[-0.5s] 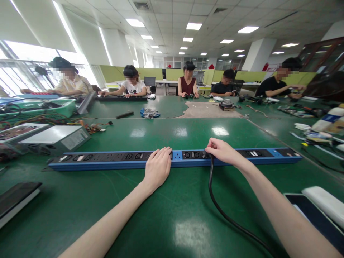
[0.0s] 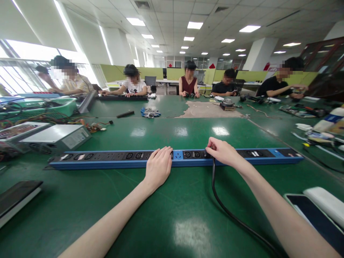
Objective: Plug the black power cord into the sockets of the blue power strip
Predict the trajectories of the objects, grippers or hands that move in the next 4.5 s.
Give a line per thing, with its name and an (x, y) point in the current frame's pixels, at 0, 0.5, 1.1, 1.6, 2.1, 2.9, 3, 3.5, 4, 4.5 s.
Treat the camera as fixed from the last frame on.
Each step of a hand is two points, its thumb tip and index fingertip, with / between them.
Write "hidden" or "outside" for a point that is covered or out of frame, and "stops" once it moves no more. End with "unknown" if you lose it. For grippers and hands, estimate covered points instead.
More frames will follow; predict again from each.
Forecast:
black power cord with plug: (218, 200) (216, 199) (216, 200) (217, 199) (217, 200) (249, 191) (249, 193) (240, 189) (242, 187) (224, 176)
right hand: (209, 149)/(211, 149) (205, 150)/(208, 150) (204, 151)/(211, 156) (205, 150)/(211, 156) (206, 150)/(211, 156) (248, 134)/(257, 142) (245, 139)/(254, 146) (232, 143)/(229, 142) (240, 144)/(232, 138) (244, 122)/(251, 123)

